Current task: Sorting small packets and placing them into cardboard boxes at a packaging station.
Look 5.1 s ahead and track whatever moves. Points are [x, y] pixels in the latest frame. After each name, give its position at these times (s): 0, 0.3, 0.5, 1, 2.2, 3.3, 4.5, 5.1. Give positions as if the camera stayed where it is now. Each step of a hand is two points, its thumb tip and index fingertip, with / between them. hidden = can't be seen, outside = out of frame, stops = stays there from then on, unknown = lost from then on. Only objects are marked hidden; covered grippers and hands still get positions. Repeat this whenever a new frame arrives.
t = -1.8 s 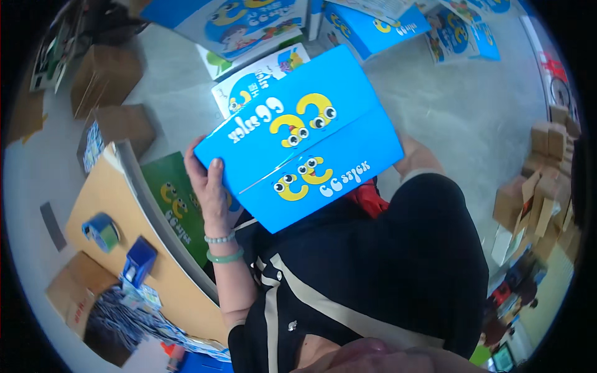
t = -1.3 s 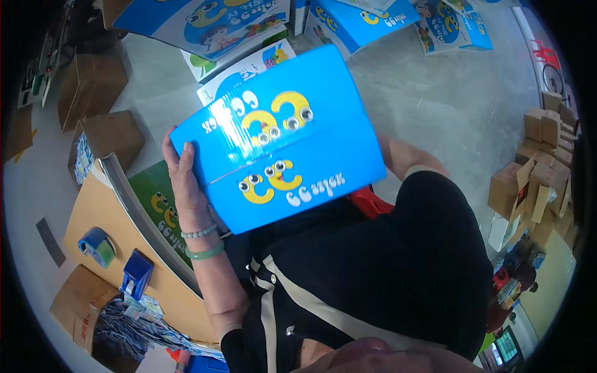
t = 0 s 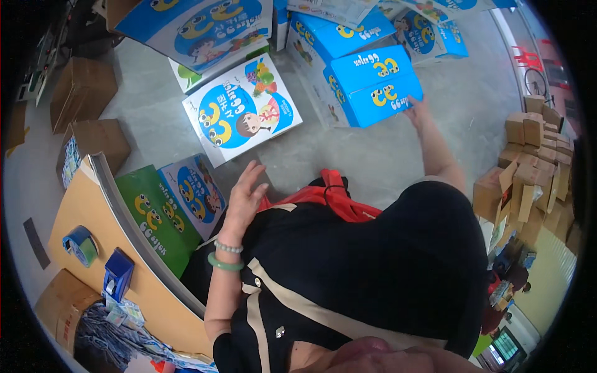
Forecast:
closed blue printed carton: [371, 87] [382, 90] [388, 90] [379, 109] [379, 109] [379, 109] hidden hidden
open blue printed carton: [201, 30] [201, 30] [201, 30] [201, 30] [268, 175] [256, 298] [250, 372] [250, 372]
green tape roll with blue cutter: [80, 245] [80, 245] [80, 245] [80, 245] [80, 245] [80, 245] [87, 187] [100, 247]
left hand: [266, 188]/[263, 166] [261, 225]/[255, 206] [273, 232]/[266, 214] [273, 255]/[264, 241] [275, 268]/[265, 256] [268, 327]/[254, 321] [249, 343]/[243, 341] [271, 360]/[267, 367]
right hand: [410, 92]/[415, 90] [384, 104]/[380, 103] [390, 103]/[388, 102] [364, 23]/[362, 15] [303, 153]/[302, 155] [246, 207]/[217, 197] [75, 179]/[72, 172] [209, 353]/[199, 359]

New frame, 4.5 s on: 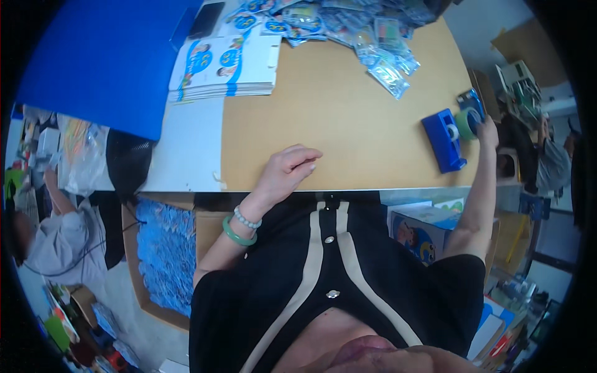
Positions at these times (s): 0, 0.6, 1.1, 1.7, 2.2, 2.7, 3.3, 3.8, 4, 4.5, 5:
green tape roll with blue cutter: [469, 119] [473, 136] stops
small white and blue folding display box: [226, 63] [226, 63] [218, 69] [242, 91] [322, 124] [325, 98] [325, 138] [327, 146] [327, 152] [339, 145] [329, 120]
left hand: [313, 167]/[317, 159] [221, 151]/[207, 135] [222, 160]/[204, 145] [251, 122]/[245, 101] [280, 106]/[275, 89] [330, 121]/[327, 93] [286, 135]/[296, 126] [297, 135]/[305, 126] [300, 124]/[304, 126] [323, 120]/[315, 101] [294, 89]/[294, 83]
right hand: [482, 124]/[482, 119] [308, 87]/[304, 61] [251, 83]/[249, 66] [282, 173]/[270, 152] [390, 124]/[384, 105] [329, 160]/[330, 135] [372, 106]/[379, 60] [367, 124]/[370, 79] [380, 124]/[376, 100] [367, 99]/[366, 95] [402, 104]/[387, 69]

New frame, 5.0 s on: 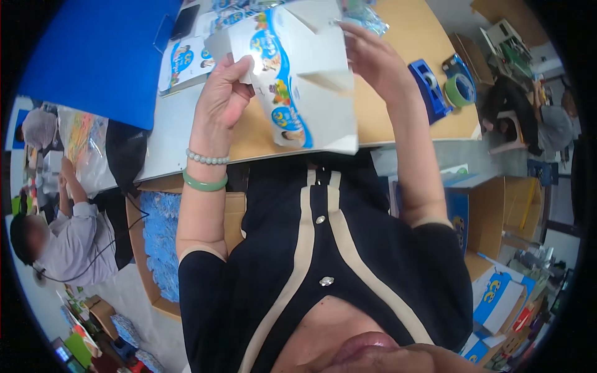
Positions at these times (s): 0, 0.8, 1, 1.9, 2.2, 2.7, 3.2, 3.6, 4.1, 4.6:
small white and blue folding display box: [294, 79] [263, 124] [278, 87] [289, 86] [299, 94] [295, 83] [307, 86] [294, 89] [298, 90] [290, 89]
left hand: [255, 56]/[257, 53] [261, 91]/[275, 63] [219, 105]/[240, 82] [271, 60]/[257, 59] [273, 65]/[264, 58] [271, 69]/[263, 55] [277, 122]/[276, 111] [265, 100]/[251, 87] [265, 108]/[273, 80] [231, 82]/[223, 64]
right hand: [355, 46]/[339, 23] [311, 62]/[308, 35] [347, 45]/[354, 40] [338, 102]/[327, 68] [341, 108]/[333, 71] [329, 117]/[324, 95] [336, 119]/[333, 103] [327, 98]/[334, 85] [369, 81]/[362, 62] [318, 81]/[316, 59]

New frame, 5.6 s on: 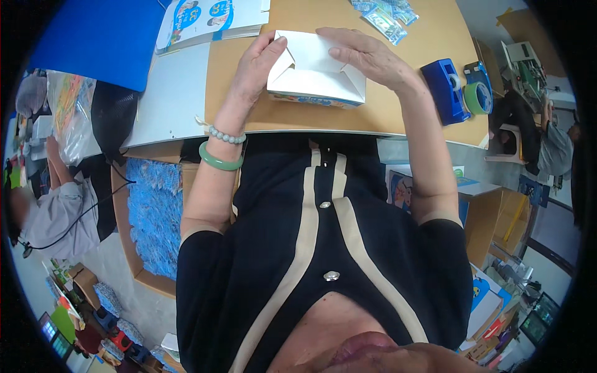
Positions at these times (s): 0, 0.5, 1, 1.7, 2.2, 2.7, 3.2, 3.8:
small white and blue folding display box: [317, 68] [323, 85] [185, 96] [175, 75] stops
bunch of small blue candy packets: hidden hidden hidden [387, 12] [312, 48] [307, 47] [274, 55] [308, 45]
left hand: [285, 41]/[286, 35] [288, 62]/[285, 48] [219, 144]/[231, 134] [218, 131]/[221, 121] [293, 62]/[283, 49] [293, 56]/[289, 42] [276, 50]/[277, 40] [294, 34]/[299, 29]
right hand: [329, 55]/[320, 28] [370, 61]/[361, 76] [221, 62]/[223, 56] [349, 5]/outside [327, 64]/[340, 37] [340, 85]/[335, 64] [334, 2]/outside [320, 37]/[317, 29]

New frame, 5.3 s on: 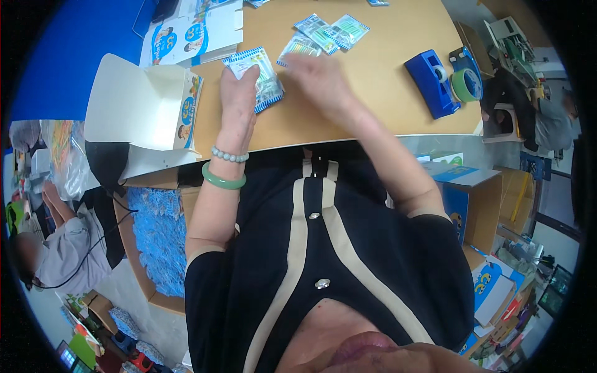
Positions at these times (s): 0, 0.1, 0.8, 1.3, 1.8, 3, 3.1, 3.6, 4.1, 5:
bunch of small blue candy packets: [257, 80] [258, 80] [260, 79] [250, 68] [247, 85] [263, 51] [270, 45] [263, 63] [264, 81] [289, 85]
left hand: [258, 65]/[255, 59] [257, 65]/[254, 59] [258, 65]/[255, 60] [254, 61]/[253, 60] [248, 72]/[247, 65] [268, 43]/[250, 44] [279, 42]/[264, 42] [268, 54]/[265, 46] [267, 76]/[266, 62] [296, 91]/[271, 73]
right hand: [290, 69]/[289, 62] [334, 36]/[347, 36] [328, 38]/[328, 28] [260, 72]/[264, 60] [300, 51]/[292, 43] [274, 70]/[277, 59] [275, 70]/[279, 49] [293, 17]/outside [333, 13]/[324, 3] [292, 51]/[280, 45]

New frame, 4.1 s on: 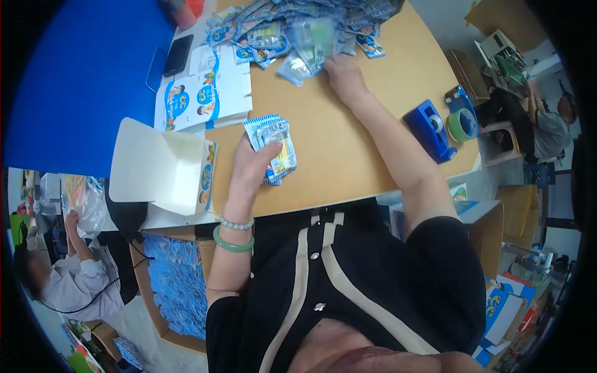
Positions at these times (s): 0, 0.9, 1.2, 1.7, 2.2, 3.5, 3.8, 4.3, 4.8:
bunch of small blue candy packets: [272, 147] [295, 149] [264, 153] [263, 153] [263, 149] [259, 140] [266, 139] stops
left hand: [275, 143]/[273, 128] [302, 155]/[278, 138] [267, 149]/[252, 134] [265, 150]/[249, 136] [265, 145]/[251, 134] [266, 133]/[249, 124] [270, 132]/[247, 124] [276, 131]/[252, 121] [268, 140]/[245, 126]
right hand: [332, 68]/[323, 58] [296, 116]/[285, 110] [334, 120]/[323, 113] [329, 72]/[336, 63] [369, 77]/[371, 77] [287, 121]/[288, 102] [291, 118]/[295, 101] [287, 125]/[279, 119] [310, 101]/[314, 93]

